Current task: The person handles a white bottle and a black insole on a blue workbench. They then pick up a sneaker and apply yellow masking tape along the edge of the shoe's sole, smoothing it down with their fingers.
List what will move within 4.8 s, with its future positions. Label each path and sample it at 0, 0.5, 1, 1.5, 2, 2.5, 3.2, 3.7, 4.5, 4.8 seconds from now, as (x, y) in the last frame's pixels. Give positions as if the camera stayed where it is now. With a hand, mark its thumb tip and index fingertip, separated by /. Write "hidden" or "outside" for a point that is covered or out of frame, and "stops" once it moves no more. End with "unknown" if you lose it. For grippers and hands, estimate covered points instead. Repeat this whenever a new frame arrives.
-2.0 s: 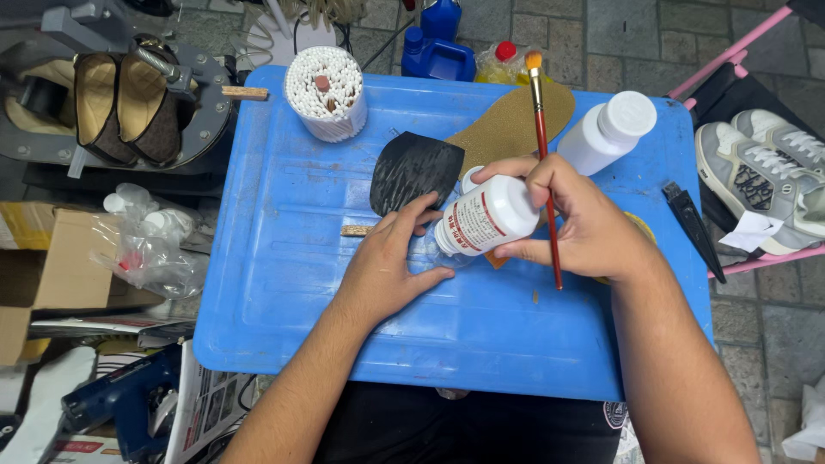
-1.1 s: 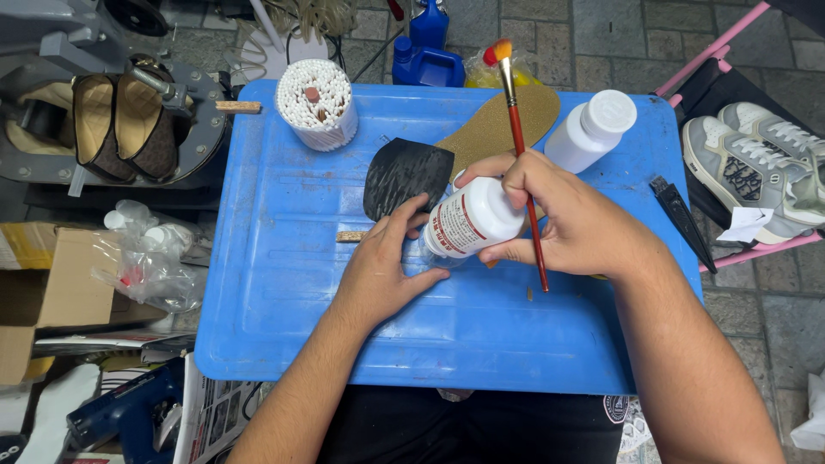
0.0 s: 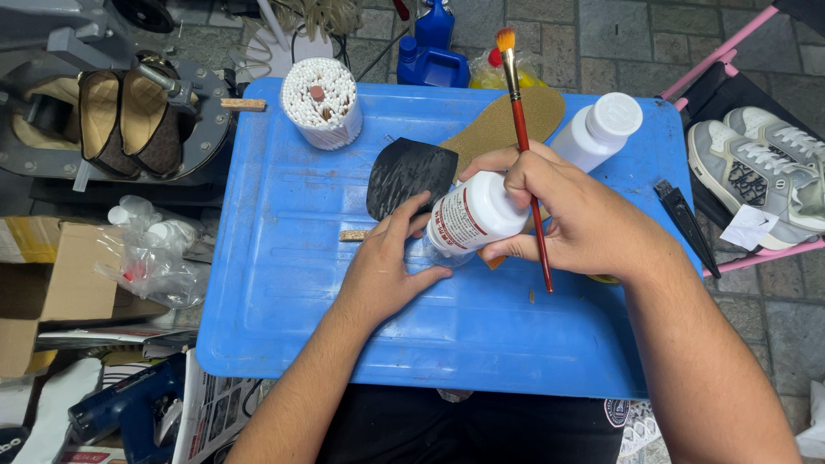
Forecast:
white bottle with red label: (477, 214) (477, 217) (482, 217) (505, 221) (500, 231) (583, 260) (554, 261) (544, 263) (480, 238) (467, 239)
red-handled paintbrush: (527, 159) (520, 165) (541, 168) (587, 198) (576, 197) (596, 237) (619, 282) (623, 277) (507, 190) (486, 191)
left hand: (454, 279)/(426, 192) (454, 279)/(426, 191) (452, 280)/(428, 193) (453, 280)/(431, 191) (456, 281)/(434, 194) (499, 290)/(501, 208) (463, 288)/(461, 207) (456, 301)/(462, 204) (461, 284)/(449, 191) (461, 283)/(446, 189)
right hand: (486, 263)/(522, 203) (489, 265)/(520, 209) (496, 256)/(538, 207) (516, 257)/(570, 224) (512, 265)/(558, 229) (530, 264)/(559, 232) (543, 294)/(596, 282) (532, 292)/(590, 283) (528, 272)/(508, 226) (509, 268)/(472, 217)

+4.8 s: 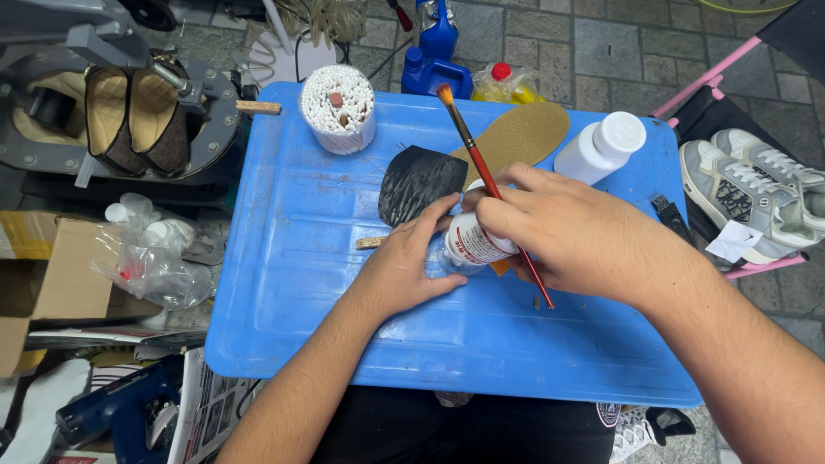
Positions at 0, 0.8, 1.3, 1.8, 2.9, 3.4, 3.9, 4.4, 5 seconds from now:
white bottle with red label: (477, 240) (476, 244) (481, 244) (488, 237) (494, 241) (490, 243) (500, 237) (522, 234) (540, 248)
red-handled paintbrush: (496, 195) (487, 197) (488, 198) (512, 193) (522, 200) (521, 203) (535, 195) (585, 205) (593, 241)
left hand: (465, 284)/(454, 193) (467, 285)/(455, 192) (468, 287)/(456, 192) (468, 285)/(457, 190) (470, 285)/(458, 189) (470, 285)/(459, 190) (472, 285)/(459, 191) (471, 286)/(461, 192) (473, 290)/(470, 201)
right hand: (516, 268)/(482, 219) (506, 269)/(480, 220) (512, 271)/(486, 222) (515, 268)/(484, 206) (526, 276)/(512, 228) (523, 279)/(516, 235) (533, 278)/(536, 234) (535, 270)/(577, 236) (531, 284)/(577, 251)

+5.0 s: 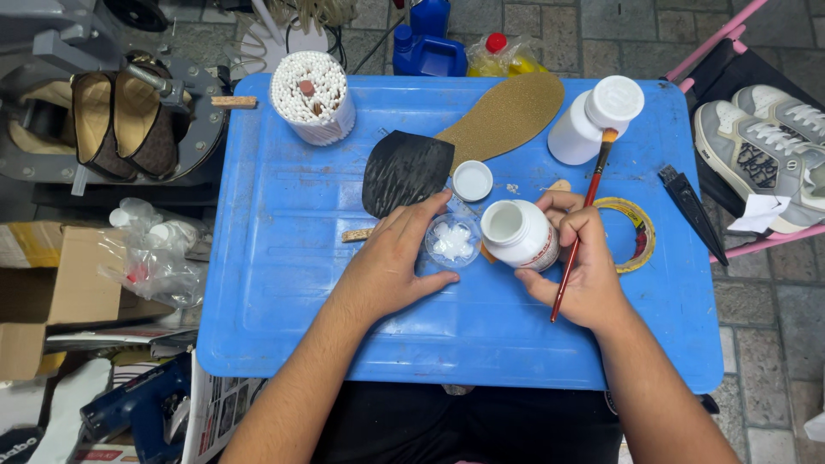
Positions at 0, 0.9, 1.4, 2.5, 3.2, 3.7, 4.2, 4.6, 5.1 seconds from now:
white bottle with red label: (522, 236) (528, 237) (544, 229) (516, 252) (419, 93) (412, 101) (412, 101) (434, 79) (459, 72)
white bottle cap: (472, 180) (482, 151) (525, 195) (469, 243) (423, 67) (413, 78) (413, 78) (430, 54) (455, 44)
plain white capped bottle: (593, 121) (593, 121) (593, 121) (593, 121) (593, 121) (593, 121) (593, 121) (606, 121) (608, 134)
red-handled paintbrush: (581, 224) (595, 232) (613, 230) (581, 236) (472, 85) (508, 117) (707, 156) (667, 144) (664, 156)
left hand: (457, 282)/(448, 189) (503, 160)/(498, 126) (542, 221)/(502, 195) (476, 258)/(539, 198) (455, 282)/(426, 230) (454, 283)/(428, 236) (432, 137)/(366, 51) (452, 102)/(402, 6) (479, 95)/outside
right hand: (519, 273)/(565, 236) (514, 273)/(572, 243) (512, 258)/(576, 240) (497, 281)/(553, 249) (419, 130)/(462, 95) (446, 165)/(500, 148) (599, 162)/(675, 155) (578, 157)/(642, 152) (571, 165)/(639, 157)

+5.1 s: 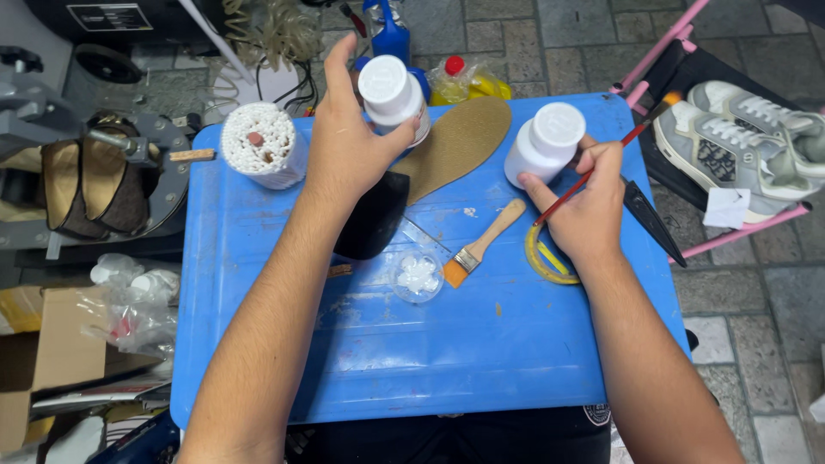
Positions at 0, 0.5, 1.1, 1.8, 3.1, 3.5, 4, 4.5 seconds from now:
white bottle with red label: (394, 103) (572, 106) (564, 121) stops
white bottle cap: (383, 79) (581, 90) stops
plain white capped bottle: (544, 147) (658, 139) (519, 202) (477, 211) (492, 199) (257, 172) (180, 164) (187, 171)
red-handled paintbrush: (606, 160) (720, 174) (582, 193) (546, 200) (557, 193) (322, 148) (214, 141) (232, 151)
small clear cup with white paste: (416, 276) (416, 276) (416, 276) (416, 276) (350, 262) (252, 229) (244, 228) (233, 226)
left hand: (416, 124)/(352, 36) (579, 139)/(559, 37) (499, 210)/(511, 166) (470, 237)/(462, 167) (351, 296)/(317, 217) (267, 254)/(201, 211) (260, 248)/(201, 243) (250, 243)/(190, 233)
right hand: (521, 177)/(583, 163) (613, 174)/(687, 181) (508, 247)/(561, 207) (472, 248)/(523, 215) (480, 234)/(533, 205) (270, 220)/(275, 130) (205, 199)/(190, 130) (189, 198)/(196, 134)

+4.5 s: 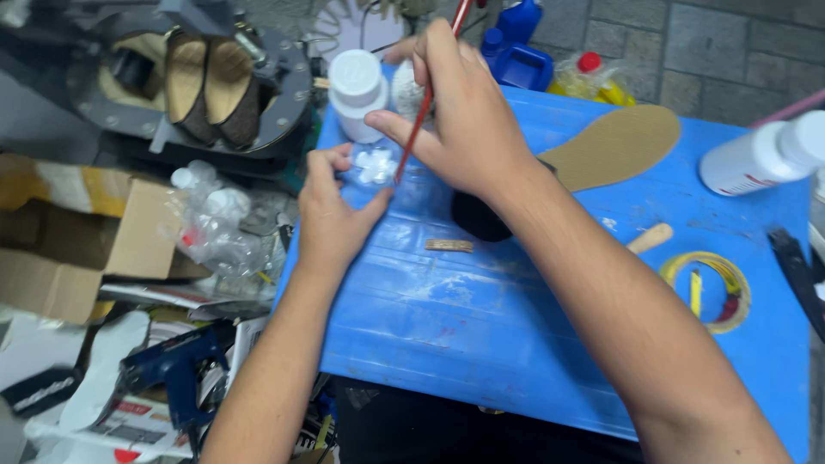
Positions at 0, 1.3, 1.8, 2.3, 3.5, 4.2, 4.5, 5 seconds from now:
red-handled paintbrush: (429, 90) (623, 189) stops
small clear cup with white paste: (374, 166) (389, 160) stops
yellow masking tape roll: (704, 293) (674, 282) (620, 291) (589, 229) (620, 260) (622, 271) stops
small cork-colored stick: (449, 245) (524, 145) (547, 151) stops
left hand: (388, 189)/(340, 162) (527, 150)/(516, 140) (611, 265)/(635, 224) (564, 240)/(555, 203) (593, 274)/(597, 257) (592, 279)/(591, 264) (594, 275)/(595, 257) (586, 277)/(591, 259)
right hand: (378, 128)/(414, 62) (677, 328)/(690, 307) (717, 310)/(670, 293) (630, 277)/(654, 209) (596, 291)/(622, 258) (594, 299)/(632, 277) (592, 297)/(633, 278) (589, 294)/(619, 277)

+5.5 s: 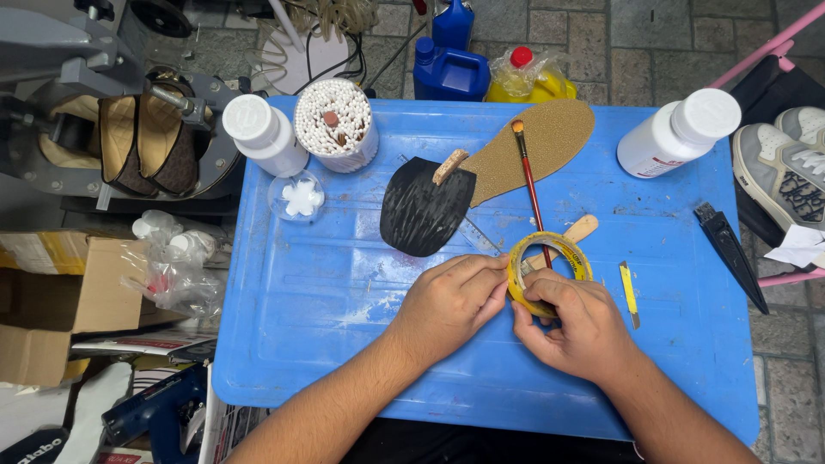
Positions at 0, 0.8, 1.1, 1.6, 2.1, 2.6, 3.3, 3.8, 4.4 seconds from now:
black rubber sole piece: (427, 206) (434, 199) (432, 200) (359, 265) (331, 223) (305, 211) (303, 211) (302, 212) (288, 215)
left hand: (506, 290)/(501, 275) (463, 236)/(423, 207) (456, 234)/(407, 195) (353, 327)/(322, 261) (231, 183)/(267, 188) (272, 192)/(271, 190) (277, 191)/(259, 184) (272, 193)/(255, 185) (241, 201)/(235, 180)
right hand: (513, 309)/(531, 289) (530, 308)/(535, 280) (543, 318)/(543, 276) (403, 238)/(400, 212) (368, 212)/(364, 201) (329, 197)/(329, 189) (320, 193)/(329, 197) stops

